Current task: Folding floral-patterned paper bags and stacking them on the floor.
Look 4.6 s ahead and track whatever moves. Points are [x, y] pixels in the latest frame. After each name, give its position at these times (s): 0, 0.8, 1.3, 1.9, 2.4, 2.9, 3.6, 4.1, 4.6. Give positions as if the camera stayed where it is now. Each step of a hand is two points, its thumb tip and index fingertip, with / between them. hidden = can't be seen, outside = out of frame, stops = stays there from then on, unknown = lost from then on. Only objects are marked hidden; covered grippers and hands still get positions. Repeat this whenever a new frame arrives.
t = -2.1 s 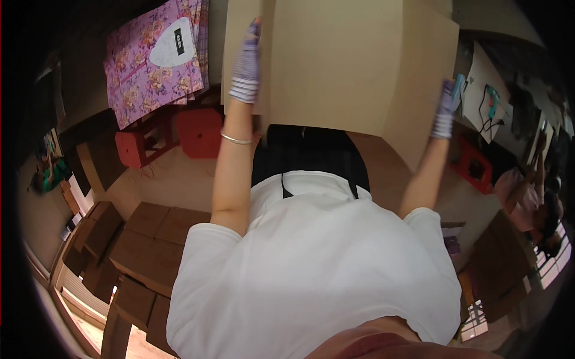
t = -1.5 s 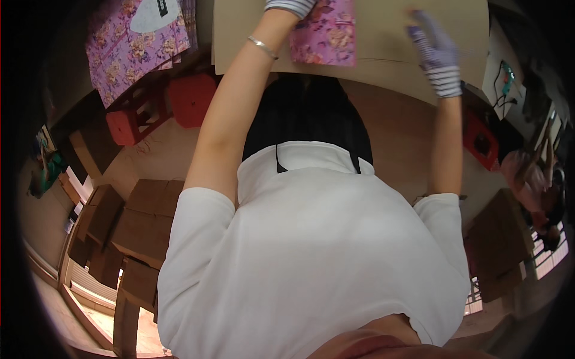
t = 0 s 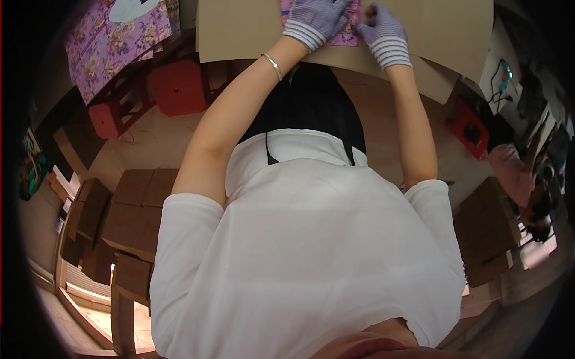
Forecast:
pink floral paper bag: [364, 13] outside outside outside outside outside outside outside outside
left hand: [347, 19]/outside outside unknown
right hand: [356, 25]/[368, 16] [355, 43]/[369, 27] [354, 46]/[368, 27] [369, 5]/[367, 1] [305, 47]/[300, 27] [335, 14]/[342, 9] [334, 32]/[352, 8] [339, 27]/[348, 13] [337, 38]/[346, 21]

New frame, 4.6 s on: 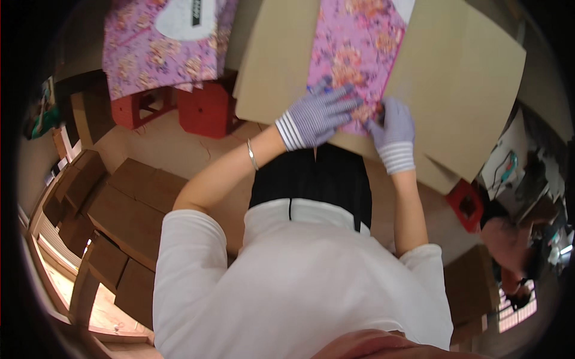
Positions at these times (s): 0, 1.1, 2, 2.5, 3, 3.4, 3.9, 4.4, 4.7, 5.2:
pink floral paper bag: [395, 58] [398, 47] [389, 70] [391, 77] [395, 71] [390, 67] [390, 62] [391, 60] [392, 63] [395, 53]
left hand: [332, 130]/[352, 115] outside [349, 48]/[358, 19] [353, 57]/[364, 29] [348, 57]/[356, 32] [347, 54]/[359, 33] [348, 57]/[363, 33] [362, 34]/[363, 4] [372, 16]/outside [370, 22]/outside
right hand: [368, 122]/[381, 107] [366, 125]/[375, 108] [390, 132]/[398, 119] [532, 137]/[521, 112] [520, 122]/[504, 102] [408, 53]/[431, 43] [400, 51]/[422, 36] [401, 50]/[421, 35] [403, 55]/[424, 39] [402, 36]/[422, 21]

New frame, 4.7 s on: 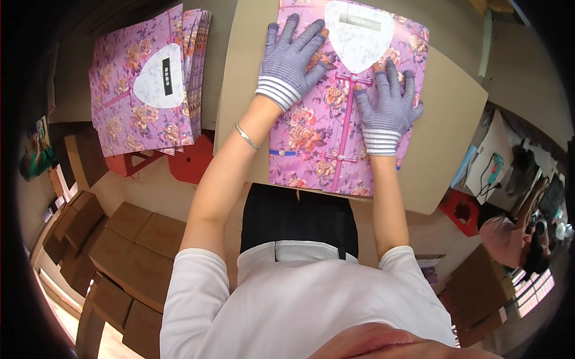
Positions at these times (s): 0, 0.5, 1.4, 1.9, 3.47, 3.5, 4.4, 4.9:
pink floral paper bag: [349, 103] [350, 94] [350, 92] [346, 103] [341, 145] [341, 144] [343, 140] [343, 146]
left hand: [324, 60]/[326, 32] [322, 67]/[325, 39] [330, 76]/[346, 47] [332, 66]/[344, 44] [332, 155]/[341, 142] [331, 160]/[339, 148] [330, 157]/[336, 146] [327, 157]/[336, 144]
right hand: [360, 92]/[379, 71] [356, 73]/[374, 53] [358, 71]/[374, 54] [355, 68]/[375, 52] [339, 184]/[346, 156] [340, 183]/[347, 156] [360, 167]/[368, 145] [408, 158]/[413, 147]

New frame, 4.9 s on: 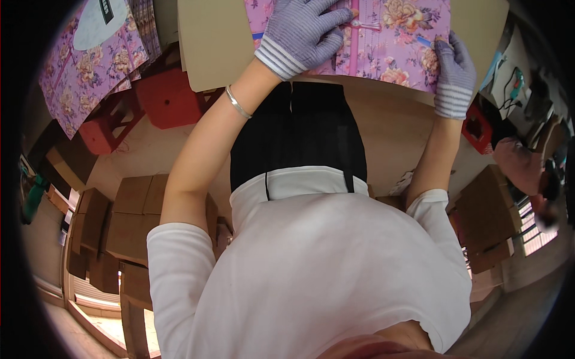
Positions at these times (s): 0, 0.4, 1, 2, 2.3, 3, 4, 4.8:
pink floral paper bag: [355, 22] [351, 19] [352, 11] [353, 3] [352, 6] [359, 11] outside outside
left hand: [336, 34]/[345, 16] [335, 28]/[344, 12] [336, 30]/[346, 16] [296, 59]/[294, 32] [305, 63]/[311, 48] [312, 60]/[322, 46] [294, 60]/[302, 47] unknown
right hand: [440, 40]/[442, 30] [426, 35]/[440, 27] [420, 55]/[438, 41] [346, 24]/[357, 5] [350, 32]/[359, 17] [351, 31]/[361, 17] [351, 35]/[377, 16] [349, 39]/[366, 19]

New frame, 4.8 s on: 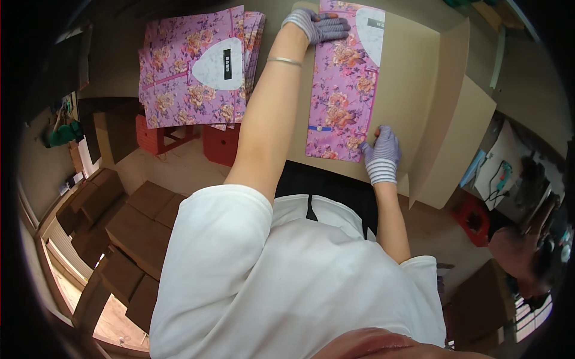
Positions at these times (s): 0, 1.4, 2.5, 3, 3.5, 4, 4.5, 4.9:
pink floral paper bag: [376, 88] [372, 115] [371, 123] [376, 103] [378, 98] stops
left hand: [319, 17]/[335, 17] [312, 118]/[322, 123] [356, 107]/[361, 91] [354, 105]/[360, 92] [359, 111]/[368, 93] [365, 111]/[370, 91] stops
right hand: [364, 146]/[378, 133] [364, 138]/[378, 126] [486, 188]/[495, 168] [395, 91]/[417, 80] [394, 89]/[416, 82] stops

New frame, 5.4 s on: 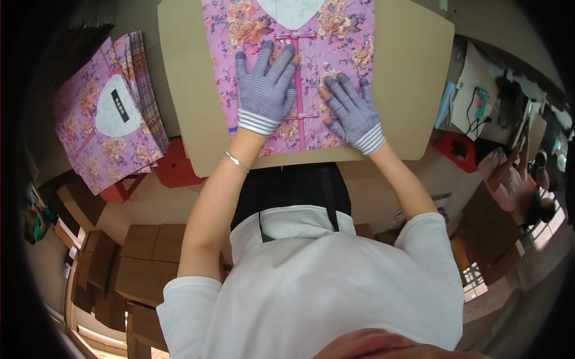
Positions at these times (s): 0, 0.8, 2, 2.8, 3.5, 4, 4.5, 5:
pink floral paper bag: [296, 65] [297, 71] [293, 76] [304, 115] [270, 113] [271, 124] [293, 148] [323, 127]
light blue stapler: [445, 105] [445, 105] [463, 119] [296, 170] [335, 164] [326, 174] [389, 195] [348, 178]
left hand: [289, 84]/[296, 59] [283, 79]/[299, 55] [247, 145]/[235, 145] [270, 163]/[275, 164] [277, 156]/[285, 152] [282, 162]/[293, 155] [219, 143]/[221, 141] [244, 153]/[271, 148]
right hand: [327, 110]/[325, 79] [319, 134]/[308, 108] [454, 138]/[444, 125] [285, 184]/[290, 181] [318, 178]/[327, 170] [306, 182]/[311, 182] [375, 193]/[372, 185] [338, 177]/[333, 171]

